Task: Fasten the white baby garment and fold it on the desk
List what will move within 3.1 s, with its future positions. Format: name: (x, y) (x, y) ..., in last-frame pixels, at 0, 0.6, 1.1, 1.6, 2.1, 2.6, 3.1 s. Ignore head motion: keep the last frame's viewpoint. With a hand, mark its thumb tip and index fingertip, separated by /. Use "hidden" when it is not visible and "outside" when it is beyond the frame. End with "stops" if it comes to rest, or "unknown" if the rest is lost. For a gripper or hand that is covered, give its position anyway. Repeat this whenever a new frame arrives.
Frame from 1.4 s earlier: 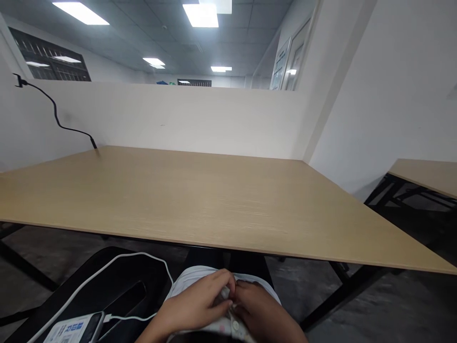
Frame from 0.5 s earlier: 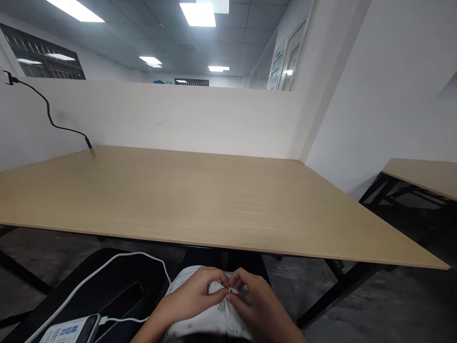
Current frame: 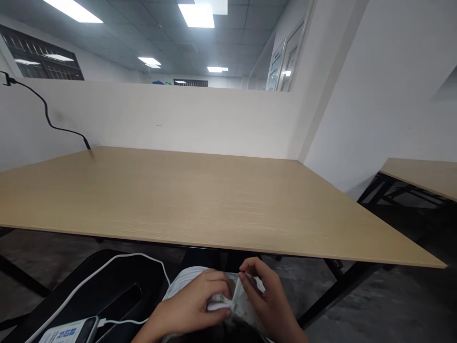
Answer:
white patterned baby shirt: (234, 307) (228, 297) (226, 296) (223, 299) (223, 299) (223, 297) (225, 293)
left hand: (230, 320)/(232, 308) (224, 294)/(223, 294) (224, 292)/(221, 295) (228, 292)/(229, 296) (228, 287)/(229, 292) (227, 285)/(227, 286) (220, 284)/(217, 286)
right hand: (243, 275)/(241, 275) (233, 298)/(234, 288) (235, 297)/(235, 289) (235, 297)/(230, 300) (235, 297)/(230, 296) (234, 291)/(230, 291) (247, 280)/(246, 282)

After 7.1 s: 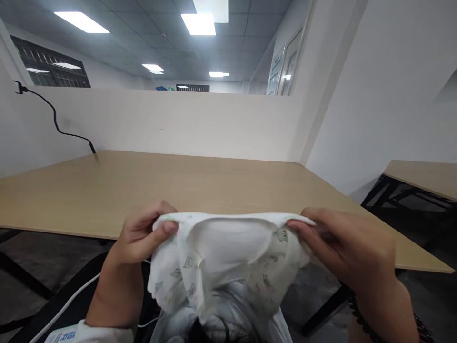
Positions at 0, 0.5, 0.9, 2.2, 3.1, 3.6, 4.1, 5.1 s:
white patterned baby shirt: (228, 259) (223, 223) (223, 231) (225, 212) (225, 214) stops
left hand: (178, 219)/(177, 227) (207, 189)/(199, 190) (188, 205)/(182, 202) (215, 241)/(208, 226) (230, 242)/(228, 238) (216, 196)/(222, 197) (217, 200)/(219, 200) (219, 224)/(222, 211)
right hand: (292, 222)/(298, 224) (245, 187)/(251, 189) (259, 207)/(264, 207) (225, 247)/(227, 232) (239, 223)/(241, 217) (238, 204)/(230, 203) (234, 198)/(233, 197) (230, 200)/(230, 201)

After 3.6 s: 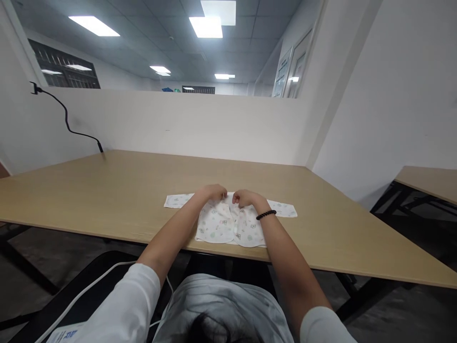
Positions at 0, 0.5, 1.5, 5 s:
left hand: (220, 199)/(226, 200) (221, 203)/(223, 203) (223, 228)/(226, 214) unknown
right hand: (243, 207)/(234, 206) (239, 201)/(237, 200) (234, 203)/(234, 204) unknown

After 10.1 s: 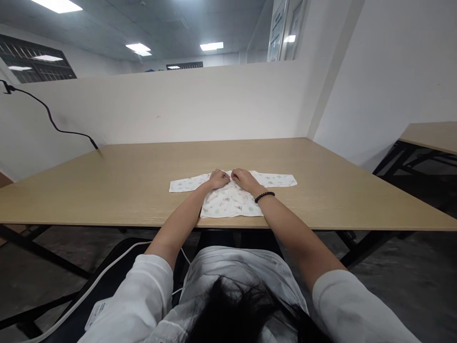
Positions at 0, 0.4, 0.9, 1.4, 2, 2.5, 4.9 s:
right hand: (236, 178)/(232, 180) (233, 179)/(231, 180) (239, 181)/(233, 183) (228, 188)/(238, 185) (231, 185)/(234, 184) (229, 184)/(234, 184) (234, 182)/(233, 181)

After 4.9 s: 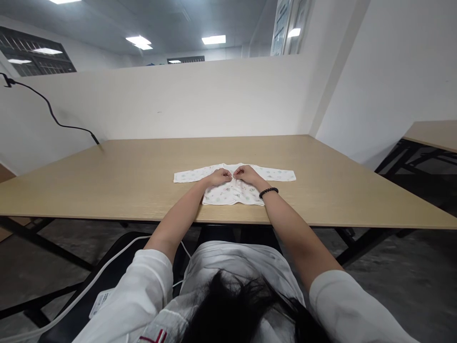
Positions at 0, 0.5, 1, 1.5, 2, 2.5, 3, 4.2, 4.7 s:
right hand: (234, 178)/(234, 178) (226, 187)/(235, 183) (229, 186)/(236, 184) (232, 188)/(237, 184) (233, 188)/(237, 185) (235, 182)/(240, 181) stops

